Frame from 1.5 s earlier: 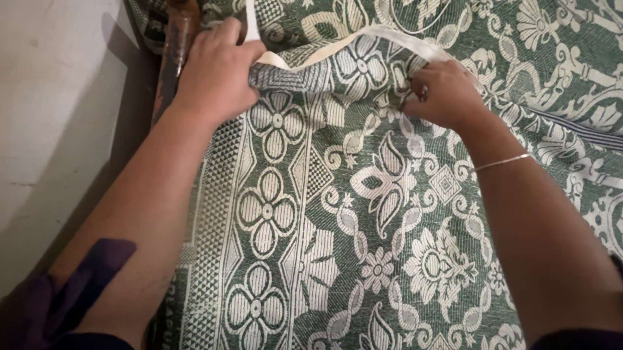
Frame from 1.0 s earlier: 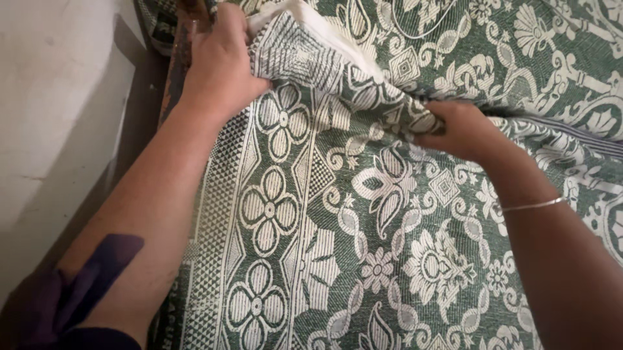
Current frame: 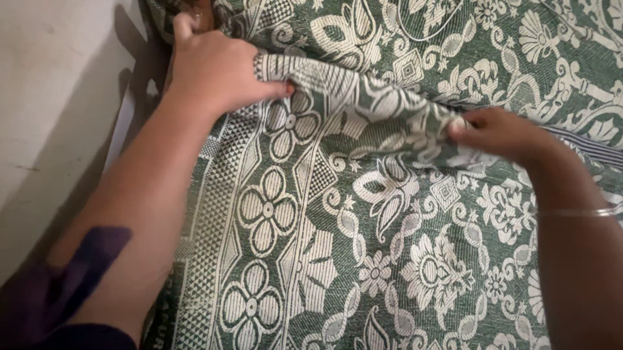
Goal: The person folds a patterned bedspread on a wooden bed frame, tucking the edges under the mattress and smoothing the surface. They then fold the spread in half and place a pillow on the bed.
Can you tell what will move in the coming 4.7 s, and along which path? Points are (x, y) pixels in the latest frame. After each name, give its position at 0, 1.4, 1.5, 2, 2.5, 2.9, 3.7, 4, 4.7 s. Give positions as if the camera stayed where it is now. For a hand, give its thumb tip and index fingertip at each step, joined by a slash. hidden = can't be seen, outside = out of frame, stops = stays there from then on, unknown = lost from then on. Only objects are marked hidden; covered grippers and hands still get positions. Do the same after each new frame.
green and white patterned bedspread: (380, 224) (365, 211) (370, 214) (408, 239) (408, 239) (408, 239) (408, 239) (408, 239) (439, 247)
left hand: (289, 96)/(245, 70) (278, 83)/(232, 47) (280, 84)/(228, 48) (238, 84)/(202, 53) (285, 80)/(273, 58) (421, 136)/(419, 104) (409, 139)/(405, 114) (455, 138)/(448, 124) (430, 143)/(428, 127)
right hand: (447, 134)/(448, 143) (346, 126)/(354, 94) (340, 121)/(349, 88) (480, 170)/(494, 157) (504, 197)/(527, 184) (497, 205)/(521, 192) (474, 212)/(498, 200) (471, 208)/(494, 195) (586, 189)/(596, 168)

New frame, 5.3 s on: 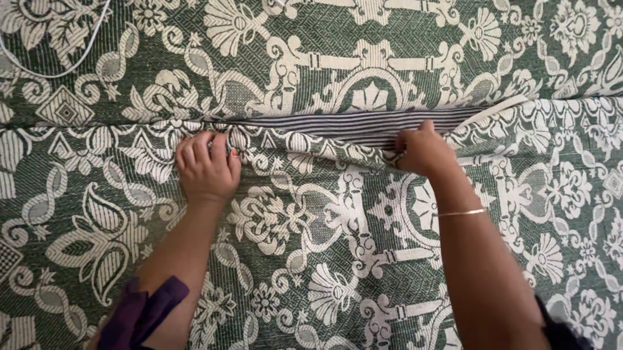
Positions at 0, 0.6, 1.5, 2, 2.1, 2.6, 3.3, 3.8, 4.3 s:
green and white patterned bedspread: (321, 233) (305, 218) (302, 219) (297, 213) (296, 214) (296, 215) (295, 215) (295, 212) (298, 218)
left hand: (231, 152)/(220, 136) (234, 150)/(222, 134) (333, 155)/(309, 148) (325, 111)/(335, 94) (321, 119)/(332, 104) (272, 102)/(276, 88) (276, 135)/(268, 119) (277, 147)/(279, 120) (276, 153)/(281, 137)
right hand: (400, 164)/(399, 146) (404, 131)/(414, 130) (399, 142)/(407, 147) (371, 134)/(387, 119) (378, 133)/(389, 133) (393, 139)/(396, 144) (362, 126)/(362, 120) (358, 133)/(362, 112) (369, 150)/(374, 143)

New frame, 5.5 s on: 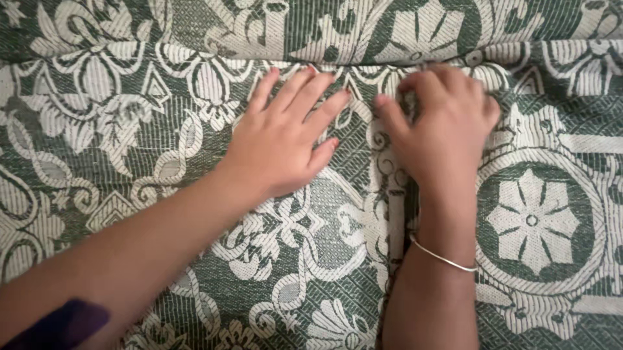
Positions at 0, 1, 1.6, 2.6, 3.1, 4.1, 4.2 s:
green and white patterned bedspread: (331, 214) (405, 237) (574, 257) (586, 238) (572, 239) (587, 238) (585, 236)
left hand: (333, 132)/(341, 89) (335, 136)/(341, 88) (405, 138)/(405, 102) (406, 134)/(405, 104) (400, 132)/(402, 103) (406, 131)/(408, 102) (406, 130)/(408, 101)
right hand: (386, 98)/(414, 92) (441, 114)/(459, 94) (595, 106)/(598, 93) outside outside outside outside

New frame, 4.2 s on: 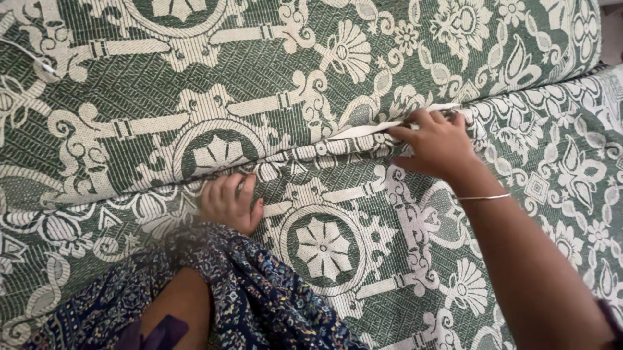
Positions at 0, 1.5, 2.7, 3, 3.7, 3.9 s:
green and white patterned bedspread: (380, 238) (366, 238) (375, 243) stops
right hand: (392, 166)/(389, 132) (354, 164)/(369, 147) (414, 114)/(418, 127) (458, 126)/(444, 115) (455, 132)/(475, 117) (476, 158)/(490, 126)

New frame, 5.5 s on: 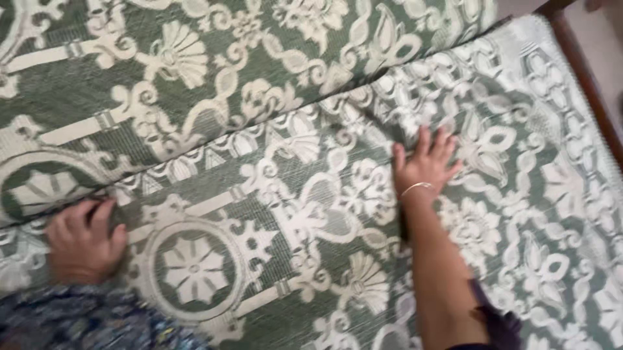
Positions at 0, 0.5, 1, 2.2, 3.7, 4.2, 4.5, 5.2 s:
green and white patterned bedspread: (350, 224) (350, 224) (350, 224) (396, 204) (393, 216) stops
left hand: (121, 225)/(107, 203) (307, 152)/(302, 124) (297, 167)/(293, 139) (303, 171)/(301, 143) (303, 162)/(299, 132) (308, 155)/(303, 126) (223, 178)/(225, 159) outside
right hand: (397, 145)/(425, 127) (392, 159)/(420, 140) (400, 155)/(428, 141) (485, 68)/(510, 37) (379, 111)/(409, 87) (332, 145)/(359, 118) (337, 138)/(363, 111) (210, 206)/(234, 168)

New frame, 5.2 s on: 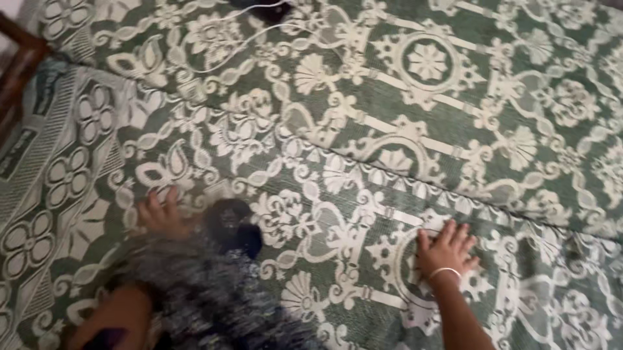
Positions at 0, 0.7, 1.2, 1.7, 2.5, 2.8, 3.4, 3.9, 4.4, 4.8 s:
green and white patterned bedspread: (311, 253) (222, 239) (231, 229) (236, 230) (228, 230) (225, 228) (234, 228) (230, 233) stops
left hand: (203, 214)/(173, 190) (205, 212)/(186, 191) (191, 210)/(180, 189) (197, 209)/(180, 185) (196, 212)/(185, 189) (202, 212)/(183, 188) (218, 215)/(187, 189) stops
right hand: (422, 229)/(454, 219) (267, 152)/(277, 129) (276, 150)/(287, 128) (269, 142)/(290, 122) (283, 136)/(284, 141) (287, 128)/(283, 135) (308, 130)/(304, 128) (271, 114)/(285, 125) (266, 134)/(288, 127) (271, 158)/(287, 129)

